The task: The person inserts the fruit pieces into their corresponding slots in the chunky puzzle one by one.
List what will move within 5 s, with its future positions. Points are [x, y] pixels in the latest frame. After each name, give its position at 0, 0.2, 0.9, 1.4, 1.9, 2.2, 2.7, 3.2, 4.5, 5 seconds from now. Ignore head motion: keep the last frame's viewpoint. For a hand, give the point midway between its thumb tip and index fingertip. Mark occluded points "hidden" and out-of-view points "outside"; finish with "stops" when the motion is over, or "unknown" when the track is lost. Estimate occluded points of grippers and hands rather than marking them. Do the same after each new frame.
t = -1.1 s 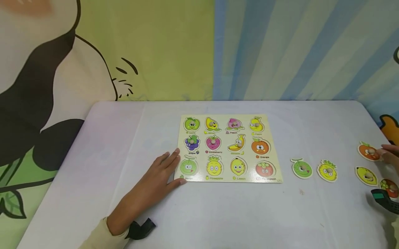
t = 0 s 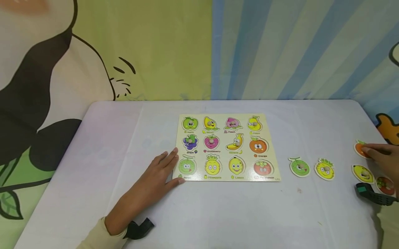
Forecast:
orange fruit puzzle piece: [363, 149] [363, 150] [360, 148] [333, 139] [305, 137] [300, 137] [282, 139] [265, 142] [257, 145] [257, 145]
right hand: [373, 148] [373, 149] [370, 147] [337, 137] [307, 135] [301, 135] [281, 138] [265, 141] [256, 144] [256, 143]

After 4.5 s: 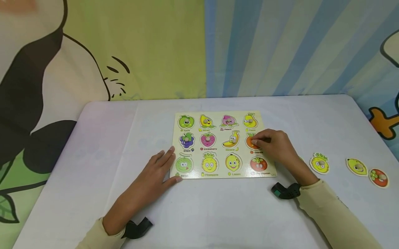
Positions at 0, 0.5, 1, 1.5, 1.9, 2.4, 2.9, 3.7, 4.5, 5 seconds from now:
green melon puzzle piece: [294, 163] [294, 163] [294, 163] [294, 163] [294, 163] [294, 163] [295, 163] [294, 162] [277, 160] [247, 158]
right hand: [252, 141] [252, 140] [257, 138] [267, 141] [279, 143] [295, 152] [294, 158] [294, 163] [276, 160] [246, 159]

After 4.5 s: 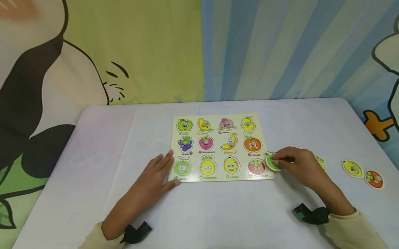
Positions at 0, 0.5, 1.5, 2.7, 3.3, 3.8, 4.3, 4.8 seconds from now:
green melon puzzle piece: [274, 162] [245, 160] [204, 165] [181, 168] stops
right hand: [274, 162] [244, 161] [201, 164] [177, 167] [177, 168] [188, 162] [203, 159] [231, 160]

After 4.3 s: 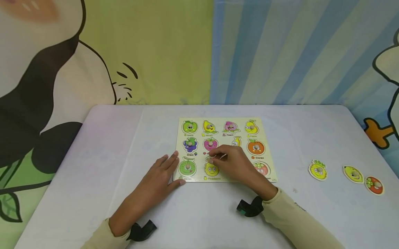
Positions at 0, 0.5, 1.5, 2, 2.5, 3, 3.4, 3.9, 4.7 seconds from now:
yellow pineapple puzzle piece: [318, 171] [318, 171] [318, 171] [318, 171] [318, 169] [317, 170] [311, 167] [292, 163] [245, 161]
right hand: [208, 159] [235, 162] [300, 156] [319, 165] [318, 167] [317, 169] [311, 166] [290, 163] [242, 163]

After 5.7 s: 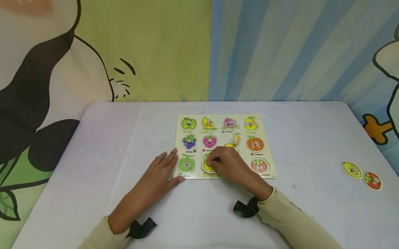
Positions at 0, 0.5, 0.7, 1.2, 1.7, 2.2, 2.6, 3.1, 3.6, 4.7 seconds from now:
right hand: [207, 164] [207, 164] [207, 164] [207, 165] [221, 162] [241, 155] [258, 150] [292, 147] [320, 150] unknown

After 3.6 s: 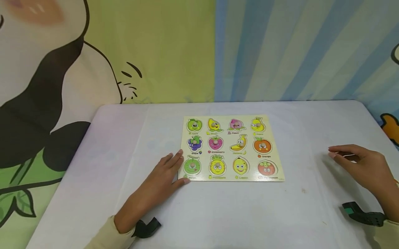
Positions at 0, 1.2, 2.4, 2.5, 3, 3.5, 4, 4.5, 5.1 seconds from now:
yellow lemon puzzle piece: hidden hidden [353, 168] [350, 166] [318, 162] [289, 165] [273, 165] [253, 165] [240, 166]

